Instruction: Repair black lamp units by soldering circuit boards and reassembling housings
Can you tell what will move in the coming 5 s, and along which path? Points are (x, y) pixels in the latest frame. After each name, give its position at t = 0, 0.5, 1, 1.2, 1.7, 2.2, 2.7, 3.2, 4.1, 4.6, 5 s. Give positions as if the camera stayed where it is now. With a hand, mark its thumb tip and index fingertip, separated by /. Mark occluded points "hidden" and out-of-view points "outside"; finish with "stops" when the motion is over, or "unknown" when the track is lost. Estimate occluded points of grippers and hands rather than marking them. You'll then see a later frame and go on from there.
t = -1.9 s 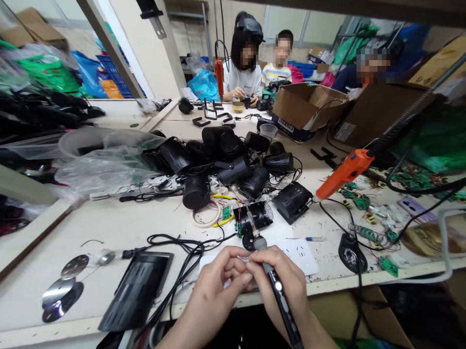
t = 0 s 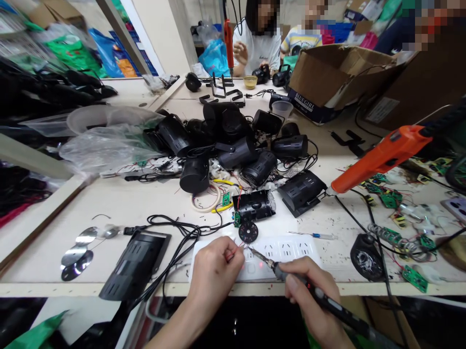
soldering iron with grey grip: (300, 282) (294, 277) (293, 277) (293, 278) (292, 278) (304, 282) (309, 286) (308, 285) (299, 282) (297, 281) (295, 279)
right hand: (288, 277)/(280, 274) (281, 270)/(274, 269) (280, 272)/(272, 272) (279, 273)/(272, 272) (280, 276)/(274, 278) (292, 276)/(286, 277) (298, 280)/(291, 278) (294, 278)/(287, 276) (288, 278)/(281, 277) (285, 275)/(278, 275) (283, 274)/(275, 274)

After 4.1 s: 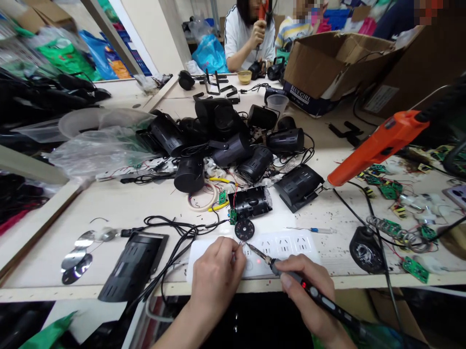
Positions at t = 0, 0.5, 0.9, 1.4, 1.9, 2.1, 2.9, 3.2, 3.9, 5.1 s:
soldering iron with grey grip: (295, 277) (293, 276) (291, 275) (289, 275) (300, 278) (310, 279) (261, 248) (254, 246) (306, 262) (272, 260)
small green circuit board with black component and thin wires: hidden hidden hidden hidden hidden hidden (217, 286) (219, 287) (254, 248) (257, 250)
round black perforated disc: (245, 230) (245, 230) (245, 230) (245, 230) (245, 230) (245, 230) (244, 229) (244, 229) (290, 218) (286, 218)
left hand: (237, 247)/(237, 257) (238, 246)/(238, 256) (238, 247)/(238, 257) (237, 248)/(238, 258) (237, 247)/(239, 258) (237, 247)/(238, 258) (227, 294)/(221, 281) (217, 286)/(216, 290) (251, 252)/(254, 250) (222, 219)/(226, 209)
right hand: (284, 274)/(277, 274) (280, 271)/(274, 271) (278, 271)/(271, 271) (276, 272)/(270, 272) (288, 275)/(282, 274) (300, 278)/(293, 271) (254, 242)/(243, 222) (251, 240)/(236, 221) (294, 253)/(290, 236) (267, 257)/(259, 242)

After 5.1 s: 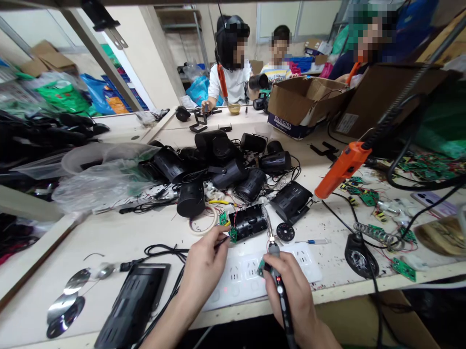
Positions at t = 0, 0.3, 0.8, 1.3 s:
soldering iron with grey grip: (277, 273) (276, 274) (276, 270) (270, 264)
green circuit board with red and black leads: (234, 234) (237, 247) (240, 260) (246, 258)
left hand: (226, 239)/(229, 229) (217, 257)/(230, 246) (230, 259)/(230, 257) (235, 259)/(234, 251)
right hand: (272, 272)/(264, 257) (271, 271)/(262, 255) (272, 267)/(261, 251) (260, 260)/(258, 243)

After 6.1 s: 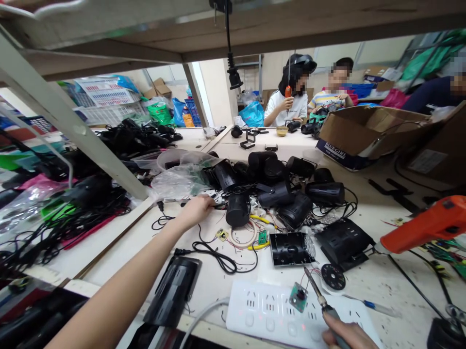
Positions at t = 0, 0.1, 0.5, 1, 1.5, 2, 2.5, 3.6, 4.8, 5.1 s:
soldering iron with grey grip: hidden hidden hidden hidden outside (356, 340) (326, 314) (329, 314) (320, 315) (333, 323)
black power cord with small transformer board: (214, 206) (215, 205) (192, 190) (200, 231) (193, 220) stops
left hand: (214, 206)/(213, 204) (221, 207)/(219, 201) (200, 182)/(203, 182) (207, 238)/(214, 225) (271, 260)/(268, 249) (287, 275)/(289, 276) (298, 305)/(292, 311) (307, 318)/(290, 322) (301, 291)/(298, 304) (306, 301)/(302, 314)

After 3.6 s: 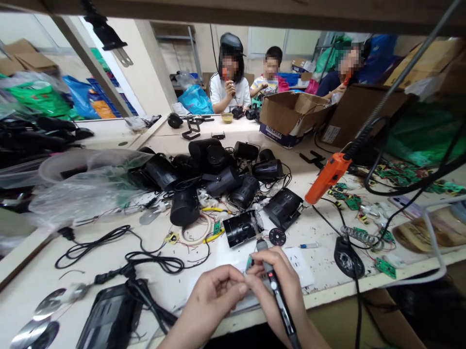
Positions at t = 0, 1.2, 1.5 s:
soldering iron with grey grip: (269, 271) (267, 275) (277, 276)
small green circuit board with black component and thin wires: (250, 264) (253, 264) (260, 267)
left hand: (253, 284)/(244, 293) (250, 263)/(251, 275) (255, 269)/(255, 281)
right hand: (257, 271)/(255, 259) (262, 270)/(254, 257) (271, 271)/(263, 256)

